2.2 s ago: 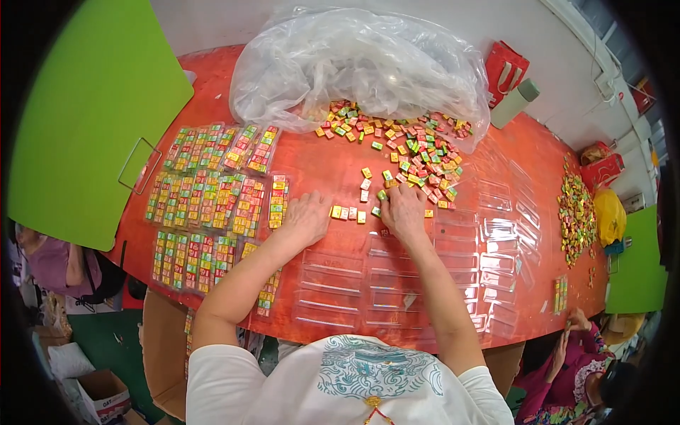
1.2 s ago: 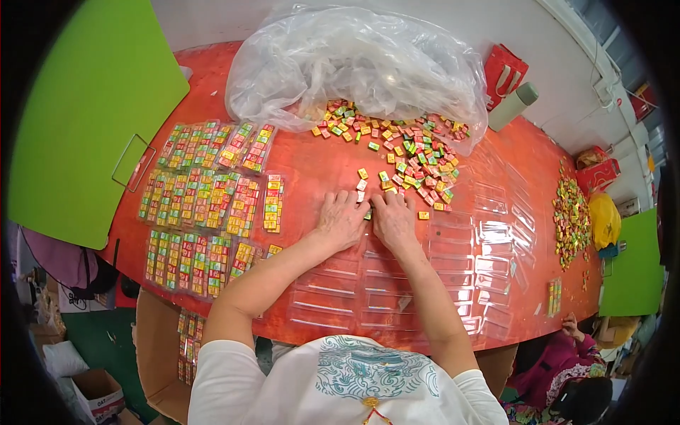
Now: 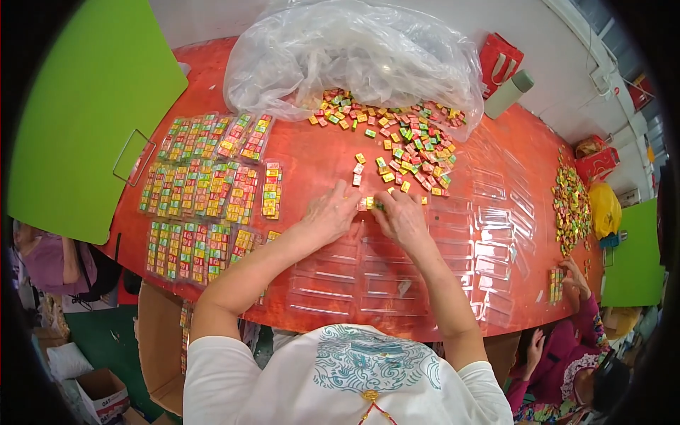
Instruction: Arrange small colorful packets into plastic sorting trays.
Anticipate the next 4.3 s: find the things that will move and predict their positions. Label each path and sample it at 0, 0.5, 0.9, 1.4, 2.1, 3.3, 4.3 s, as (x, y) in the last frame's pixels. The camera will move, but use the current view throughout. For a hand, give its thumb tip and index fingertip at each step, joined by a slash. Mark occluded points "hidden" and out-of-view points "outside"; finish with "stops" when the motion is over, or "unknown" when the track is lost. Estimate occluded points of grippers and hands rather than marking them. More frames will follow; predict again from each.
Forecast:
clear plastic tray: (385, 227) (385, 227) (386, 229) (386, 229) (392, 230) (329, 191) (336, 185)
row of small colorful packets: (367, 203) (402, 235) (405, 235) (399, 233) (408, 235) (338, 191) (336, 185)
left hand: (355, 212)/(356, 200) (381, 238)/(392, 220) (384, 251)/(395, 217) (365, 223)/(369, 195) (369, 237)/(376, 226) (343, 200)/(344, 185) (371, 219)/(378, 197)
right hand: (375, 210)/(379, 201) (406, 242)/(411, 230) (410, 239)/(414, 234) (408, 241)/(410, 238) (418, 246)/(419, 239) (409, 231)/(413, 223) (391, 217)/(396, 209)

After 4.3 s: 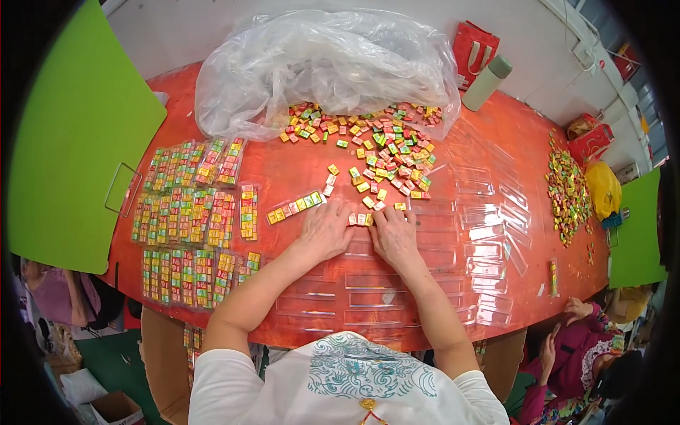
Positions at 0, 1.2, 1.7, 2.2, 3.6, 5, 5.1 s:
row of small colorful packets: (361, 219) (360, 219) (360, 219) (360, 219) (361, 221) (342, 220) (342, 219)
left hand: (351, 230)/(356, 207) (352, 205)/(349, 199) (339, 219)/(338, 208) (340, 219)/(339, 204) (342, 216)/(338, 207) (330, 230)/(328, 222) (334, 242)/(336, 235)
right hand: (372, 226)/(376, 217) (380, 221)/(381, 213) (378, 216)/(381, 212) (378, 209)/(383, 205) (378, 216)/(382, 211) (344, 226)/(350, 215) (347, 223)/(350, 211)

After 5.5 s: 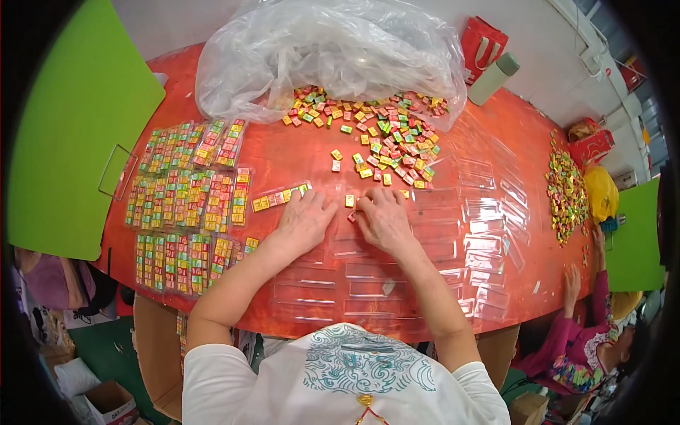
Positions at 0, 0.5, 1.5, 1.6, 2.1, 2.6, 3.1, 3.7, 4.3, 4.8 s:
clear plastic tray: (356, 243) (356, 243) (356, 243) (356, 243) (367, 241) (370, 232) (361, 236) (375, 236) (343, 214) (287, 192)
row of small colorful packets: (351, 204) (358, 201) (372, 206) (373, 205) (368, 241) (370, 241) (355, 245) (377, 243) (353, 216) (288, 194)
left hand: (325, 218)/(331, 208) (338, 208)/(334, 199) (357, 211)/(360, 195) (359, 210)/(362, 196) (353, 246)/(356, 232) (343, 259)/(346, 234) (335, 249)/(339, 224) (351, 247)/(356, 223) (340, 222)/(349, 200) (288, 205)/(299, 180)
right hand: (359, 215)/(361, 203) (346, 223)/(349, 215) (384, 213)/(385, 203) (383, 211)/(384, 203) (383, 245)/(381, 232) (391, 242)/(388, 233) (371, 243)/(361, 232) (399, 231)/(398, 220) (423, 262)/(424, 252) (383, 272)/(381, 263)

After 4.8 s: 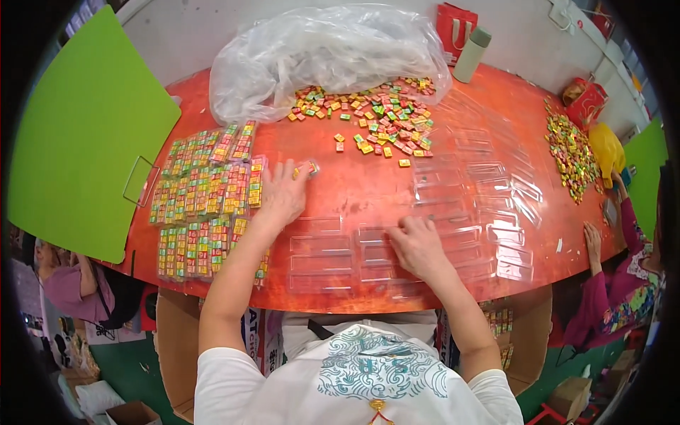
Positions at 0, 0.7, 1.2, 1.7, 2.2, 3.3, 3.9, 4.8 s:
clear plastic tray: (382, 235) (375, 194) (379, 182) stops
left hand: (301, 188)/(308, 164) (364, 218)/(368, 188) (339, 164)/(344, 141) (332, 160)/(339, 152) (342, 172)/(334, 166) (342, 155)/(341, 146) (342, 183)/(338, 169) (346, 173)/(342, 167)
right hand: (397, 240)/(394, 231) (385, 198)/(383, 191) (370, 155)/(371, 146) (367, 158)/(370, 152) (368, 166)/(371, 157) (372, 158)/(372, 152) (379, 156)/(380, 149) (361, 162)/(359, 157)

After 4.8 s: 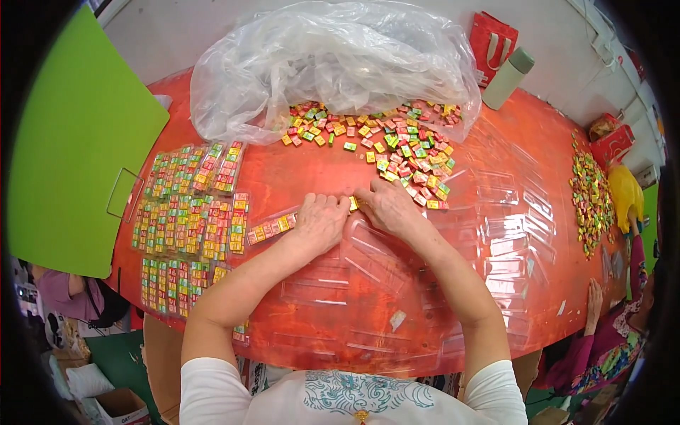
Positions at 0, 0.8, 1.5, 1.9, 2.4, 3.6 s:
row of small colorful packets: (353, 203) (378, 235) (383, 240) (371, 237) (375, 239) (370, 235)
left hand: (344, 214)/(340, 207) (345, 222)/(355, 211) (336, 231)/(335, 212) (338, 229)/(337, 214) (360, 237)/(368, 226) (361, 230)/(360, 218)
right hand: (363, 203)/(361, 196) (398, 249)/(400, 235) (404, 204)/(407, 199) (373, 241)/(368, 233) (387, 246)/(381, 239) (382, 230)/(391, 227)

